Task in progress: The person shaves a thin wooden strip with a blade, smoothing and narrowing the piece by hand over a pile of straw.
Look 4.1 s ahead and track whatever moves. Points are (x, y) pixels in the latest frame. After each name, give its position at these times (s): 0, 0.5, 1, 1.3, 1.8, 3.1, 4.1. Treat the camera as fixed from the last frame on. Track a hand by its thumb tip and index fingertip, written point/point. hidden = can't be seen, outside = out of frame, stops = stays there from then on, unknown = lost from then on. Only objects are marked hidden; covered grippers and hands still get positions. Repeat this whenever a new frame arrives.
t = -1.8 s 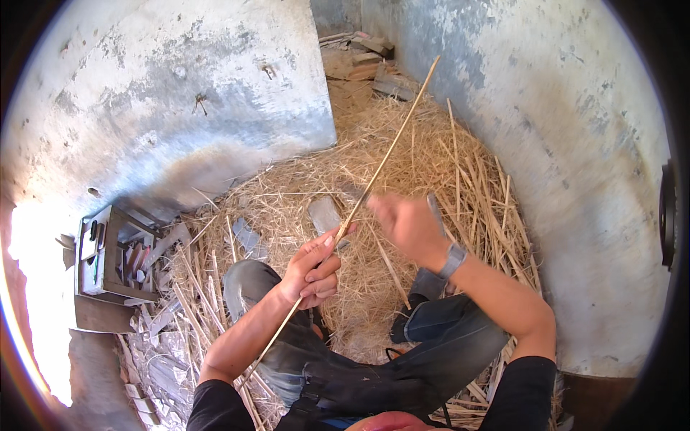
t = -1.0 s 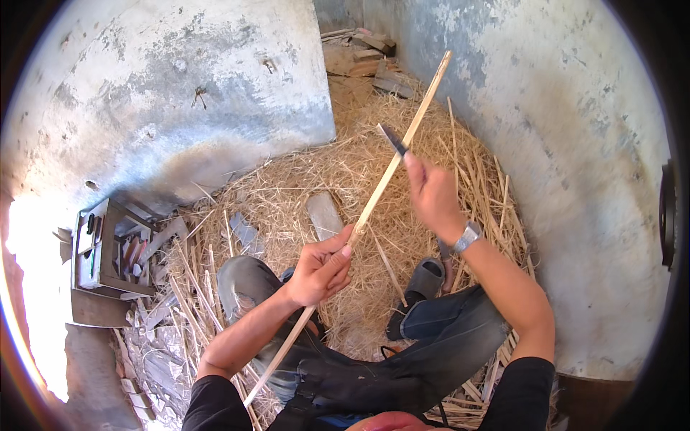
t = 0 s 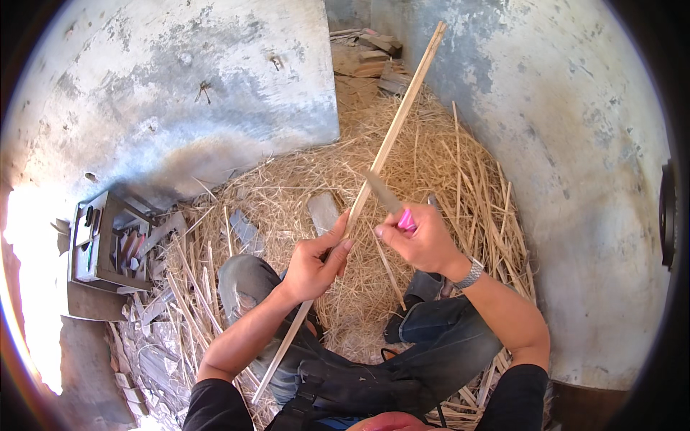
thin wooden strip: (351, 221) (362, 230) (356, 235) (367, 241) (357, 231) (370, 242) (349, 240)
small knife with pink handle: (397, 210) (417, 161) (382, 192) (435, 142) (373, 207) (446, 167) (415, 184)
left hand: (349, 245)/(347, 216) (349, 259)/(360, 230) (347, 256)/(358, 232) (353, 262)/(367, 238) (347, 253)/(361, 229) (353, 266)/(367, 241) (337, 264)/(350, 238)
right hand: (379, 230)/(388, 232) (425, 168)/(426, 189) (390, 197)/(404, 217) (427, 162)/(430, 186) (393, 201)/(399, 217) (419, 176)/(422, 181) (397, 202)/(415, 217)

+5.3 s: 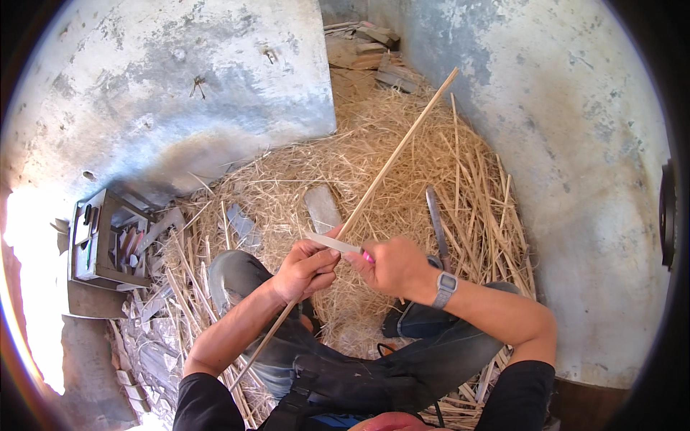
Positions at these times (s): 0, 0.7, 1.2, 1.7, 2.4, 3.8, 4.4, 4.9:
thin wooden strip: (343, 232) (330, 226) (332, 234) (339, 233) (335, 229) (357, 247) (359, 245) (349, 241)
small knife with pink handle: (357, 251) (383, 194) (390, 184) (500, 131) (350, 246) (477, 139) (471, 132) (448, 124)
left hand: (334, 251)/(347, 228) (322, 241)/(341, 220) (325, 249)/(342, 226) (312, 264)/(333, 243) (325, 247)/(341, 231) (338, 275)/(355, 250) (337, 275)/(354, 250) (331, 268)/(348, 242)
right hand: (358, 243)/(381, 251) (379, 195)/(406, 209) (397, 181)/(418, 198) (499, 136)/(502, 164) (352, 236)/(380, 245) (455, 136)/(457, 153) (472, 137)/(472, 151) (443, 135)/(445, 153)

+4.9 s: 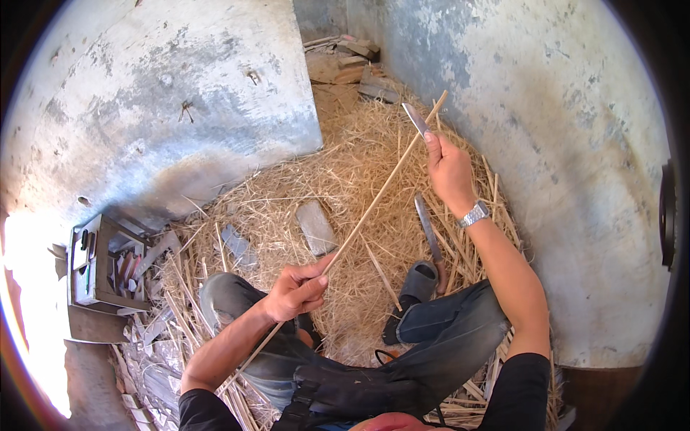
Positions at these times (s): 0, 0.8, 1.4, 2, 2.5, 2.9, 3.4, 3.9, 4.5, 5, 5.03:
thin wooden strip: (337, 253) (337, 248) (336, 244) (347, 249) (337, 242) (334, 241) (335, 240) (330, 235) (322, 238) stops
small knife with pink handle: (425, 131) (340, 202) (405, 127) (438, 118) (415, 124) (406, 133) (415, 127) (363, 196) (367, 156) (331, 223) (317, 240)
right hand: (420, 143)/(425, 160) (345, 213)/(355, 215) (407, 134)/(414, 154) (442, 123)/(445, 140) (415, 141)/(414, 154) (407, 146)/(405, 159) (414, 141)/(417, 156) (378, 192)/(376, 193) (363, 181)/(368, 186) (337, 214)/(346, 219) (330, 230)/(338, 233)

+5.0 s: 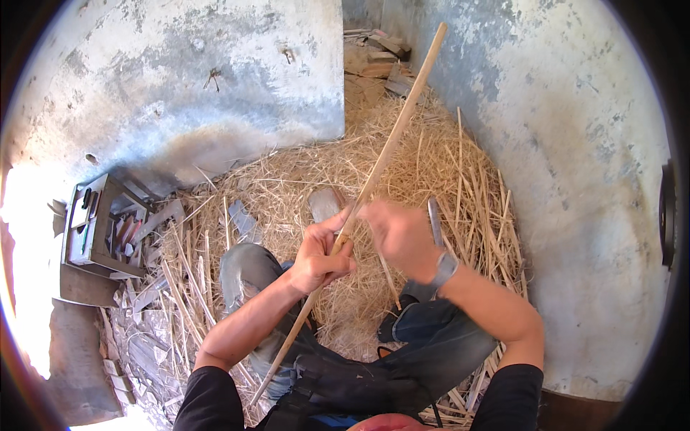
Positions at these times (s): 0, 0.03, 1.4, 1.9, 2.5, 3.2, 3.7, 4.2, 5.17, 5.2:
thin wooden strip: (348, 223) (351, 222) (363, 227) (355, 225) (365, 225) (364, 220) (374, 220) (362, 220) (370, 223) (368, 223)
small knife with pink handle: (364, 212) (348, 228) (433, 148) (389, 187) (425, 142) (423, 169) (449, 141) (391, 168) (446, 138) (436, 142)
left hand: (356, 263)/(362, 206) (356, 261)/(363, 205) (349, 255)/(362, 226) (349, 251)/(354, 223) (356, 252)/(358, 220) (351, 246)/(361, 215) (346, 246)/(369, 226) (344, 244)/(363, 220) stops
right hand: (373, 205)/(379, 211) (363, 219)/(369, 223) (442, 155)/(447, 176) (406, 180)/(413, 192) (415, 163)/(422, 177) (404, 178)/(408, 188) (450, 150)/(446, 148) (411, 185)/(399, 161) (431, 162)/(426, 160) (420, 173)/(414, 171)

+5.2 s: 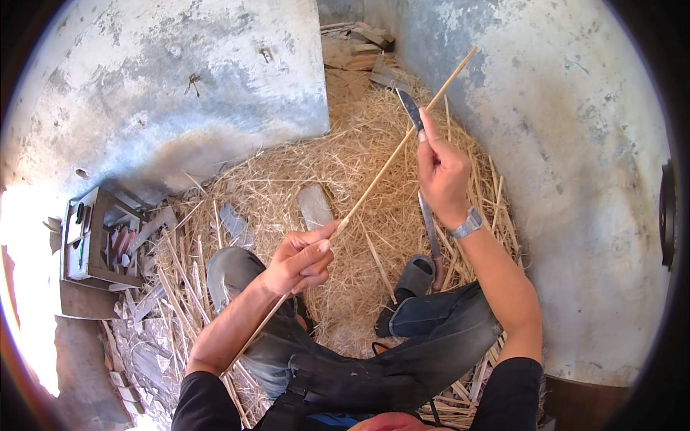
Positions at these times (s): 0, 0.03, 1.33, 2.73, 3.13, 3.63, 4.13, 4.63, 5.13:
thin wooden strip: (345, 221) (343, 221) (336, 227) (331, 237) (324, 234) (318, 250) (313, 241) (309, 249) (318, 250)
small knife with pink handle: (419, 126) (409, 132) (367, 177) (366, 206) (361, 207) (371, 186) (370, 183) (362, 197) (355, 210)
left hand: (323, 245)/(345, 223) (320, 241)/(341, 220) (335, 251)/(339, 224) (334, 247)/(342, 218) (321, 234)/(336, 213) (325, 246)/(336, 225) (319, 243)/(331, 215) (318, 252)/(331, 228) (312, 262)/(331, 237)
right hand: (406, 153)/(401, 150) (394, 165)/(389, 163) (380, 188)/(372, 160) (355, 214)/(368, 227) (361, 212)/(370, 221) (362, 199)/(382, 207) (366, 191)/(389, 198) (383, 199)/(396, 198) (469, 134)/(461, 157)

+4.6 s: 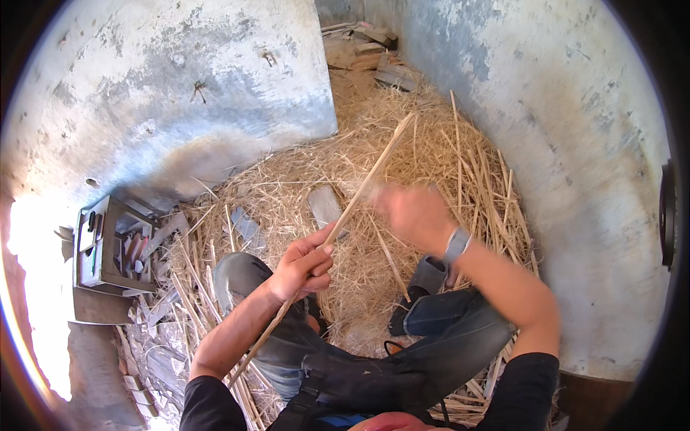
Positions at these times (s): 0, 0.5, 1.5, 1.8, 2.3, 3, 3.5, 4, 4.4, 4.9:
thin wooden strip: (323, 248) (333, 248) (326, 251) (328, 258) (328, 246) (336, 244) (339, 251) (324, 260) stops
small knife with pink handle: (377, 194) (370, 207) (355, 236) (361, 231) (359, 230) (453, 144) (423, 149) (350, 239) (365, 207) (364, 208)
left hand: (332, 250)/(346, 226) (327, 261)/(346, 235) (334, 253)/(344, 227) (339, 254)/(342, 226) (336, 249)/(335, 219) (342, 259)/(342, 224) (349, 251)/(350, 214) (339, 242)/(351, 215) (338, 248)/(350, 220) (331, 246)/(345, 222)
right hand: (398, 196)/(411, 195) (482, 127)/(475, 151) (359, 230)/(379, 234) (365, 226)/(382, 230) (359, 229)/(376, 230) (460, 119)/(454, 140) (395, 158)/(398, 162) (348, 238)/(369, 237) (368, 210)/(386, 219) (375, 202)/(393, 207)

